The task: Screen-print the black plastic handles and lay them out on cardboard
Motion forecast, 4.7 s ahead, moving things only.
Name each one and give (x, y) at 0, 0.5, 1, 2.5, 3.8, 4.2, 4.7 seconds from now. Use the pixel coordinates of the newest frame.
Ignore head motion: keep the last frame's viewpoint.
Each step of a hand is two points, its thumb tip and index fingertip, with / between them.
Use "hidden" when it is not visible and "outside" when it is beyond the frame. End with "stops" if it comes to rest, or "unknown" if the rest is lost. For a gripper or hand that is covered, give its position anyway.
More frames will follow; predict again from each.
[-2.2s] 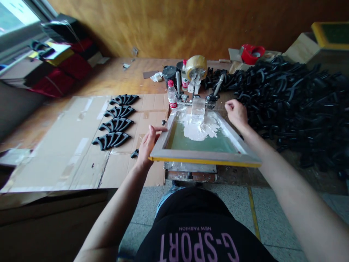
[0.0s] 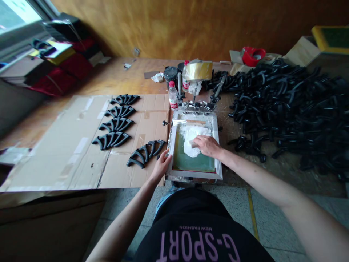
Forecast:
yellow-edged screen printing frame: (195, 145) (195, 145) (218, 107) (199, 109) (199, 109) (199, 109) (206, 103)
ink-covered squeegee: (196, 143) (199, 149) (201, 93) stops
bunch of nested black handles: (146, 152) (146, 152) hidden (129, 154) (103, 161) stops
black plastic handle: hidden hidden (197, 149) (116, 160) hidden hidden hidden
black plastic handle: hidden hidden hidden hidden hidden (239, 140) (195, 145)
left hand: (172, 155)/(170, 150) (172, 156)/(169, 150) (146, 102)/(166, 104) (125, 160)/(126, 167) (136, 160)/(131, 153) (167, 144)/(164, 140) (152, 97)/(160, 106)

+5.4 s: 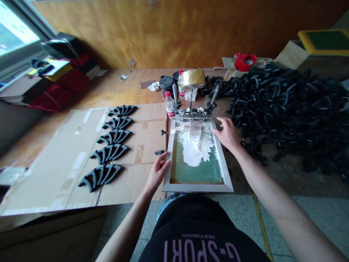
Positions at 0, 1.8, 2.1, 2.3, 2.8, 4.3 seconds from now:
yellow-edged screen printing frame: (196, 154) (209, 114) (209, 114) (209, 114) (199, 155) (213, 114)
black plastic handle: hidden (172, 163) (160, 165) (152, 166) hidden hidden
black plastic handle: hidden hidden (239, 146) (209, 152) hidden (196, 153)
left hand: (169, 161)/(169, 154) (175, 161)/(178, 167) unknown
right hand: (214, 130)/(217, 120) (202, 157)/(199, 158) (240, 152)/(237, 151) (210, 154)/(210, 151) (217, 140)/(215, 143) (204, 150)/(208, 151)

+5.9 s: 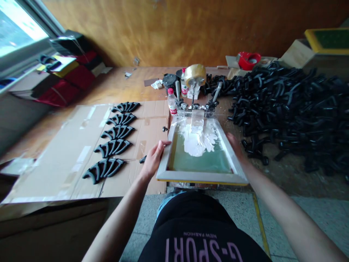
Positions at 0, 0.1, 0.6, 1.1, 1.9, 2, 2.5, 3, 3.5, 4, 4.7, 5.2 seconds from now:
yellow-edged screen printing frame: (200, 149) (197, 150) (195, 150) (197, 151) (192, 110) (192, 110) (192, 110) (198, 148) (195, 150) (196, 150) (212, 105) (212, 105)
ink-covered squeegee: (197, 121) (197, 121) (198, 151) (196, 127) (197, 98) (197, 98) (197, 98) (197, 98) (197, 156) (196, 141) (199, 103) (199, 103)
black plastic handle: hidden hidden hidden hidden (176, 162) (141, 168) stops
black plastic handle: hidden hidden hidden hidden hidden (247, 144) (214, 147) hidden hidden hidden (196, 150) (135, 179)
left hand: (163, 142)/(170, 142) (170, 152)/(170, 146) (174, 156)/(171, 150) (169, 150)/(168, 144) (173, 160)/(178, 164) (148, 166)/(151, 170) (154, 134)/(157, 138) (167, 148)/(171, 146) (173, 157)/(171, 152) (173, 156)/(170, 150) (172, 131)/(179, 132) (141, 172)/(146, 176)
right hand: (220, 132)/(217, 131) (215, 129)/(214, 123) (199, 155)/(197, 157) (197, 128)/(196, 117) (201, 159)/(199, 160) (243, 154)/(238, 153) (216, 148)/(214, 144) (218, 140)/(213, 138) (199, 155)/(196, 158) (193, 148)/(189, 143) (199, 151)/(203, 151) (245, 146)/(240, 148)

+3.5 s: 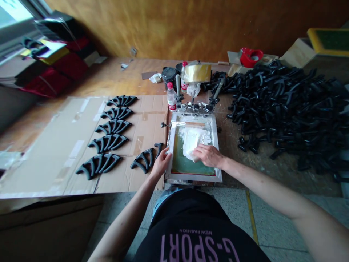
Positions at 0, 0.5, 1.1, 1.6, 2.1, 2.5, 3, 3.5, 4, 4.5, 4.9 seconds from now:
yellow-edged screen printing frame: (194, 147) (195, 147) (217, 102) (217, 102) (217, 102) (214, 118) (199, 147) (194, 146) (194, 147) (224, 102) (211, 100)
ink-covered squeegee: (196, 154) (196, 139) (201, 99) (201, 99) (201, 99) (201, 99) (201, 99) (196, 154) (194, 136) hidden hidden
black plastic handle: hidden hidden (195, 147) (131, 176) (134, 169) stops
black plastic handle: hidden hidden hidden (243, 142) (194, 150) (192, 148) hidden hidden hidden (197, 148) (167, 157)
left hand: (171, 154)/(169, 149) (171, 153)/(168, 147) (172, 128)/(179, 129) (138, 168)/(143, 173) (147, 136)/(150, 142) (149, 105)/(168, 111) (162, 144)/(169, 142) (171, 156)/(169, 151) (170, 156)/(167, 149) (148, 102)/(163, 102) (167, 159)/(174, 161)
right hand: (198, 153)/(195, 155) (192, 145)/(189, 140) (198, 148)/(201, 149) (243, 144)/(238, 146) (195, 151)/(197, 150) (195, 149)/(191, 149) unknown

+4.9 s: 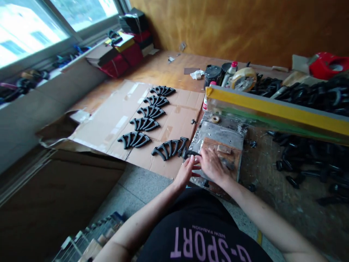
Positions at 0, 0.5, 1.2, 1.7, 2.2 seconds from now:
black plastic handle: (183, 146) (182, 141) (182, 137) (175, 136) (174, 128)
black plastic handle: (176, 146) (176, 146) (176, 146) (171, 139) (173, 130)
black plastic handle: (170, 148) (170, 148) (170, 148) (164, 141) (167, 133)
black plastic handle: (164, 150) (164, 150) (164, 150) (159, 144) (163, 136)
black plastic handle: (158, 153) (158, 153) (154, 144) (153, 146) (156, 140)
black plastic handle: (191, 154) (151, 160) (149, 151) stops
left hand: (194, 156)/(198, 160) (154, 159)/(158, 166) (159, 152)/(159, 151) (164, 151)/(163, 144) (165, 145)/(167, 137)
right hand: (198, 155)/(201, 157) (177, 145)/(182, 147) (178, 141)/(181, 144) (168, 147)/(169, 142) (166, 141)/(168, 140)

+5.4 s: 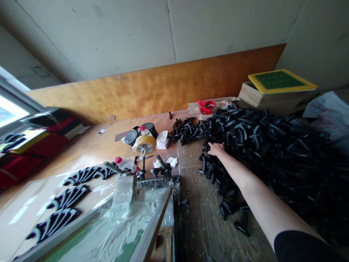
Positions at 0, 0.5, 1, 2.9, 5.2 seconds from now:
yellow-edged screen printing frame: (109, 229) (109, 229) (109, 229) (143, 260) (153, 178)
right hand: (209, 152)/(209, 145) (210, 181)/(207, 174) (208, 203)/(210, 195) (158, 246)/(157, 241) (192, 252)/(191, 244)

